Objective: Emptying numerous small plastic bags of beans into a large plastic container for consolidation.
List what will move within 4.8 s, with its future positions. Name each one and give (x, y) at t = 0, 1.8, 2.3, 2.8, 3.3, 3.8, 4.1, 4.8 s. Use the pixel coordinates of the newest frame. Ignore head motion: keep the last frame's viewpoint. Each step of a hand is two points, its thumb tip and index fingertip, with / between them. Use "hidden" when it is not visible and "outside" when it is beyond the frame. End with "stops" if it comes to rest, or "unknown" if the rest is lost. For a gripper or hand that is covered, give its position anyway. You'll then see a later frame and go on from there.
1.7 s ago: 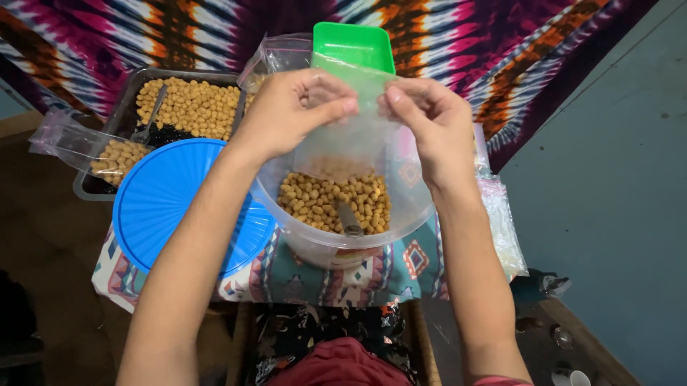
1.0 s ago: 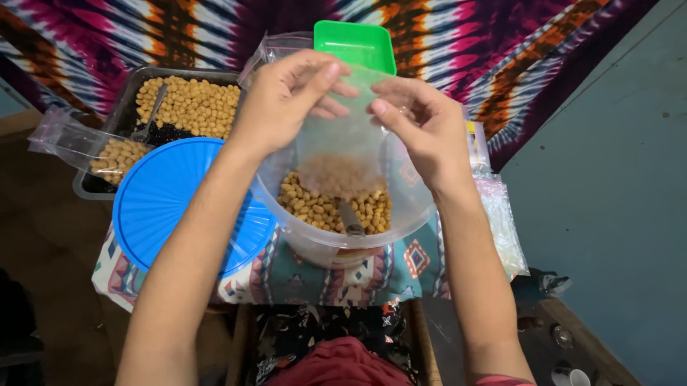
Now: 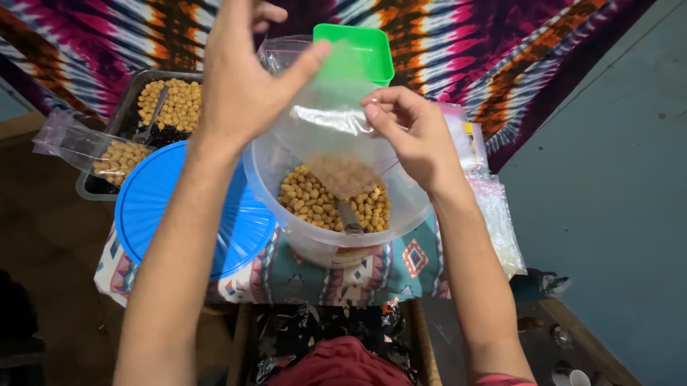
clear zip bag with pink seal: (335, 120) (577, 107) (483, 219) (481, 225) (493, 216) stops
left hand: (320, 43)/(280, 7) (322, 137)/(325, 122) (315, 138)/(323, 134) (316, 135)/(323, 130) (314, 118)/(292, 80) (427, 138)/(457, 42) (292, 19)/outside (241, 74)/(245, 79)
right hand: (368, 110)/(363, 106) (680, 75)/(683, 64) (492, 176)/(504, 156) (452, 195)/(475, 176) (499, 144)/(506, 113) (484, 43)/(385, 28) (381, 134)/(373, 81) (330, 180)/(325, 141)

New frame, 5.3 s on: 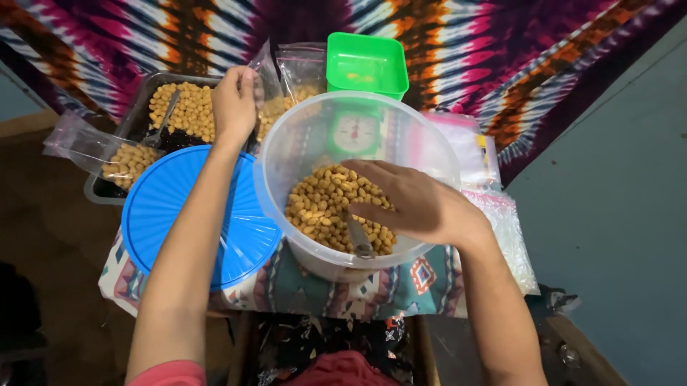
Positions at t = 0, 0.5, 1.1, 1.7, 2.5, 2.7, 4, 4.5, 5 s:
clear zip bag with pink seal: (275, 91) (279, 58) (353, 167) (361, 179) (361, 182) (361, 186) (347, 176) (354, 186) (356, 185)
left hand: (246, 70)/(257, 79) outside (368, 122)/(371, 125) (378, 141)/(349, 163) (367, 147)/(359, 173) (375, 155)/(366, 178) (361, 136)/(343, 157) (364, 135)/(346, 163) (364, 141)/(352, 162)
right hand: (350, 206)/(343, 160) (382, 160)/(381, 114) (384, 148)/(375, 147) (374, 158)/(372, 156) (369, 168)/(369, 163) (364, 174)/(368, 167) (359, 134)/(373, 152) (371, 147)/(360, 153) (370, 148)/(359, 155)

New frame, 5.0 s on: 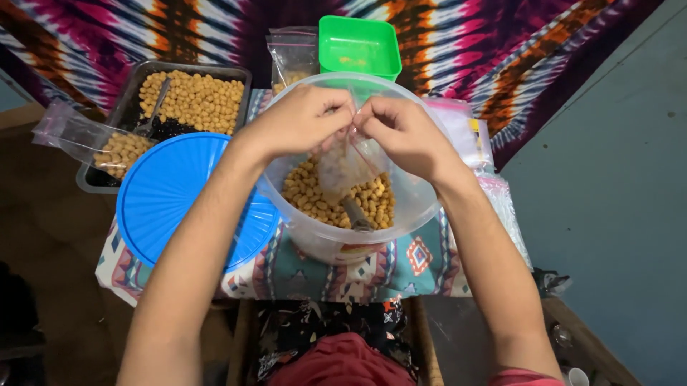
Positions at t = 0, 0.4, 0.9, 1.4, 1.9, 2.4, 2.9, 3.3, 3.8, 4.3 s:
clear zip bag with pink seal: (349, 161) (355, 158) (347, 162) (349, 119) (341, 77) (304, 53) (330, 129) (363, 165) (360, 151) (363, 140)
left hand: (356, 117)/(345, 138) (360, 119)/(349, 131) (351, 117)/(330, 125) (320, 96)/(304, 85) (315, 150)/(318, 86) (235, 48)/(260, 22) (329, 121)/(322, 79) (393, 165)/(385, 119) (342, 114)/(348, 108) (359, 145)/(351, 120)
right hand: (362, 124)/(352, 131) (358, 125)/(357, 137) (364, 114)/(376, 129) (395, 74)/(400, 94) outside/(448, 17) (394, 77)/(388, 92) (453, 108)/(455, 140) (387, 142)/(392, 109) (412, 123)/(419, 125) (409, 97)/(404, 99)

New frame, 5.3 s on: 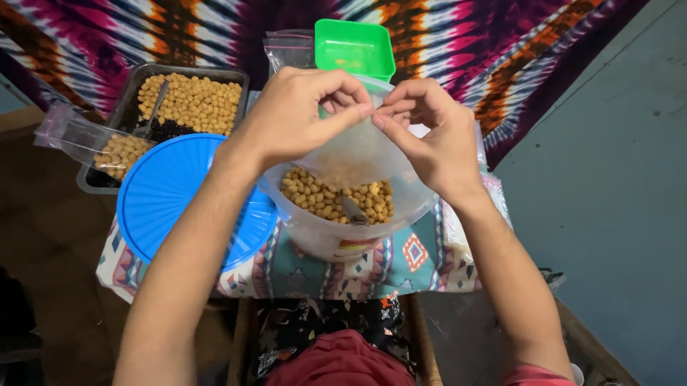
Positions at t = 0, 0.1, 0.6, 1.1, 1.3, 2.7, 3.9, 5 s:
clear zip bag with pink seal: (349, 145) (349, 145) (345, 143) (388, 103) (384, 96) (477, 117) (496, 209) (496, 209)
clear zip bag with pink seal: (289, 51) (289, 51) (289, 51) (289, 51) (289, 51) (289, 51) (289, 51) (291, 65)
left hand: (366, 108)/(365, 109) (364, 105)/(364, 107) (353, 89)/(355, 98) (330, 109)/(324, 100) (325, 72)/(325, 56) (349, 69)/(345, 40) (461, 79)/(478, 29) (286, 74)/(265, 65)
right hand: (373, 117)/(388, 104) (374, 119)/(387, 104) (374, 128)/(377, 122) (451, 91)/(449, 93) (444, 113)/(445, 112) (513, 108)/(524, 106) (622, 54)/(525, 1) (357, 155)/(355, 124)

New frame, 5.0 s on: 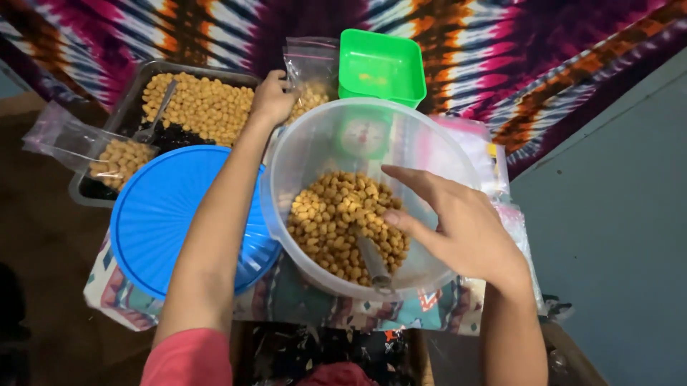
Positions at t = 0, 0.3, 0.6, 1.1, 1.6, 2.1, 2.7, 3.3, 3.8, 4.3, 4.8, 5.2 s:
clear zip bag with pink seal: (310, 77) (310, 78) (296, 71) (349, 88) (403, 183) (375, 219) (378, 209) (379, 206) (382, 194) (420, 151) (348, 88) (345, 106)
left hand: (304, 87)/(281, 74) (296, 90)/(296, 93) (265, 57)/(268, 63) (319, 41)/(327, 42) (389, 150)/(384, 144) (411, 163)/(366, 206) (408, 162)/(373, 204) (394, 162)/(387, 193) (372, 161)/(340, 171) (363, 203)/(340, 102) (282, 136)/(301, 73) (273, 81)/(306, 62)
right hand: (387, 216)/(384, 170) (389, 217)/(384, 171) (390, 217)/(386, 173) (439, 179)/(429, 129) (421, 160)/(401, 173) (388, 185)/(385, 188) (386, 186)/(386, 184) (389, 179)/(397, 182) (434, 160)/(440, 167) (465, 58)/(469, 95) (511, 23)/(576, 49) (442, 128)/(460, 131)

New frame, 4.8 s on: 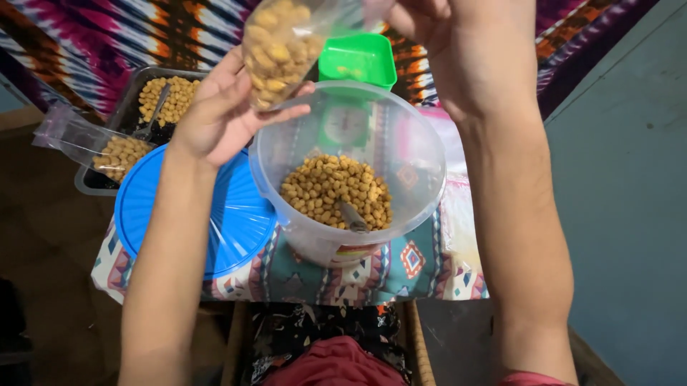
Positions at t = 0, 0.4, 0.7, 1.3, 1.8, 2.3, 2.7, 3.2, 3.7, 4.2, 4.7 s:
clear zip bag with pink seal: (306, 43) (307, 63) (321, 111) (339, 160) (346, 134) (374, 86) (376, 121) (391, 89) (380, 72) (349, 125) (526, 101)
left hand: (258, 93)/(272, 45) (250, 51)/(278, 38) (271, 65)/(282, 68) (358, 152)/(358, 115) (334, 90)/(334, 83) (330, 99)/(338, 95) (343, 117)/(346, 106) (329, 111)/(305, 69) (297, 62)/(271, 51) (333, 74)/(318, 43) (326, 87)/(324, 61)
right hand: outside (374, 60)/(390, 65) (381, 140)/(382, 138) (370, 135)/(369, 121) (404, 99)/(401, 105) (456, 55)/(450, 65) (416, 91)/(409, 88) (481, 88)/(461, 84) (496, 95)/(480, 108) (377, 103)/(381, 90) (613, 57)/(594, 53)

